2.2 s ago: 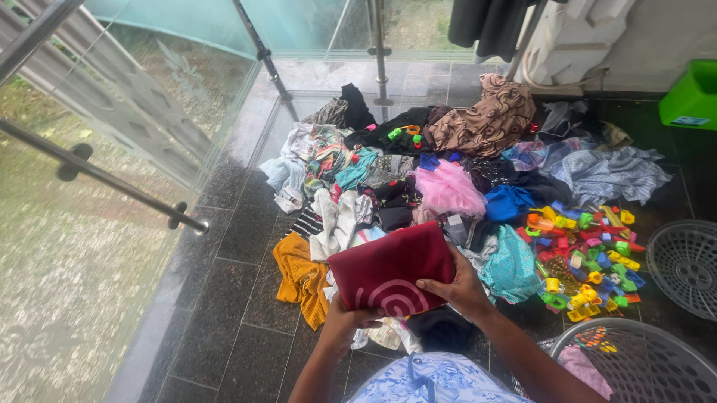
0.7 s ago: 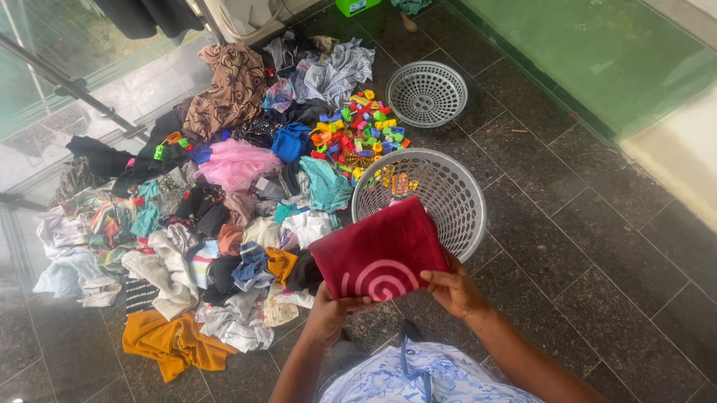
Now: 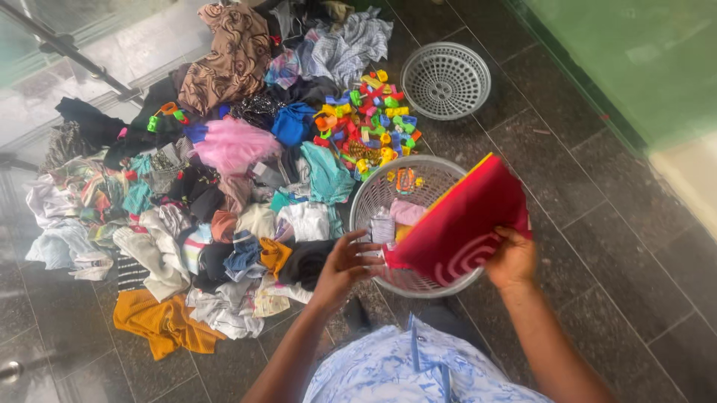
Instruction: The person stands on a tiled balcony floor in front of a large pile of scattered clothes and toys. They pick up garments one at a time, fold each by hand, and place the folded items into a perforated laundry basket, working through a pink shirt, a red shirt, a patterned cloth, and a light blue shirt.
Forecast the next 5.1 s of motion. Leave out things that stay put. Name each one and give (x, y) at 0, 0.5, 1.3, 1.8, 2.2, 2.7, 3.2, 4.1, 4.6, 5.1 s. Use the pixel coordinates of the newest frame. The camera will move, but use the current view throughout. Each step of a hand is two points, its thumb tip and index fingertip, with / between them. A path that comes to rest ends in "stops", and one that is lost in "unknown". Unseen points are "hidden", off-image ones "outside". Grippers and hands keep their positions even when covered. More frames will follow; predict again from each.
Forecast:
folded dark red cloth with spiral print: (465, 224) (454, 214) (431, 215) (422, 223) (423, 225) (431, 233) (431, 233) (431, 233) (431, 233) hidden
left hand: (368, 265)/(364, 227) (398, 264)/(390, 240) (420, 333)/(420, 328) (407, 327)/(411, 323) (415, 330)/(410, 321) (419, 299)/(404, 289) (395, 334)/(378, 320) outside outside (204, 350)/(199, 343)
right hand: (498, 222)/(497, 213) (450, 208)/(441, 206) (422, 238)/(424, 238) (417, 242)/(409, 227) (419, 239)/(421, 207) (435, 251)/(432, 213) (437, 283)/(418, 243) (335, 334)/(319, 317) (269, 346)/(260, 332) (256, 300)/(251, 293)

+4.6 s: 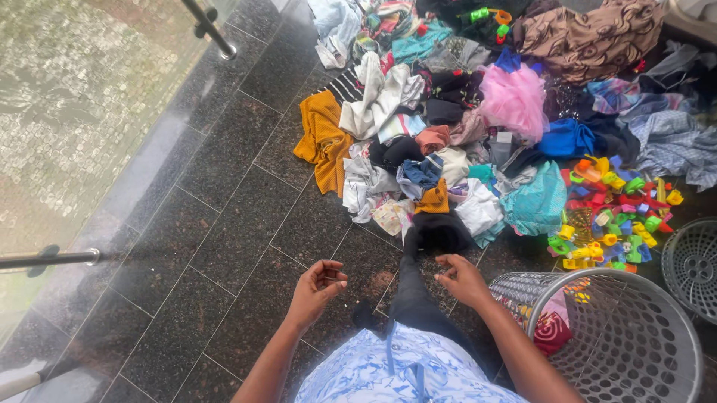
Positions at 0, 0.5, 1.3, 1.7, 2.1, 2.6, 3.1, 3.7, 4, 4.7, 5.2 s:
light blue shirt: (411, 188) (411, 188) (399, 165) (391, 144) (390, 171) (405, 163) (437, 207) (472, 207) (495, 198) (481, 228) (480, 223)
left hand: (344, 284)/(341, 267) (379, 207)/(379, 197) (371, 196)/(374, 187) (369, 167)/(367, 149) (368, 169)/(378, 150) (374, 163)/(379, 169) (444, 206)/(446, 203) (428, 164)/(431, 161) (423, 174)/(434, 158) (443, 199)/(455, 189) (499, 203)/(515, 198)
right hand: (436, 277)/(437, 259) (417, 211)/(417, 202) (399, 180)/(400, 174) (400, 174)/(401, 169) (409, 179)/(414, 176) (432, 173)/(452, 153) (469, 199)/(458, 201) (578, 226)/(564, 217) (572, 205)/(560, 199) (586, 212)/(570, 209) (488, 228)/(519, 184)

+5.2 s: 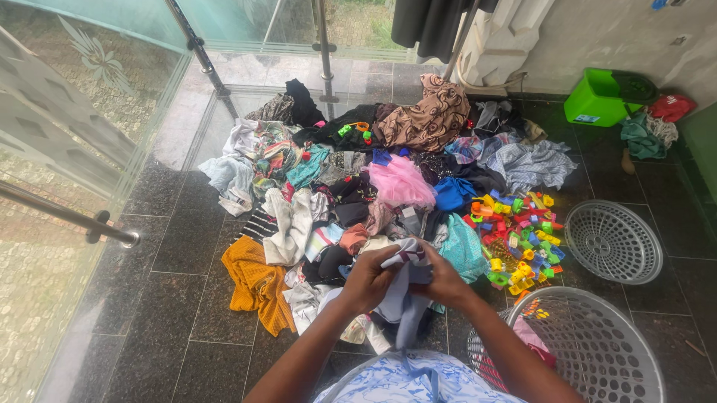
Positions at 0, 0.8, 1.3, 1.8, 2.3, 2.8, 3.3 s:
light blue shirt: (401, 285) (360, 253) (384, 221) (386, 211) (418, 244) (433, 208) (379, 240)
left hand: (400, 264)/(408, 256) (243, 201)/(251, 208) (237, 199)/(243, 201) (191, 193)/(209, 193) (196, 254)/(230, 237) (306, 265)/(319, 239) (304, 253)/(318, 234)
right hand: (410, 287)/(412, 245) (494, 234)/(488, 224) (506, 205)/(508, 194) (539, 191)/(539, 182) (589, 166)/(575, 155) (501, 203)/(479, 203) (543, 220)/(498, 220)

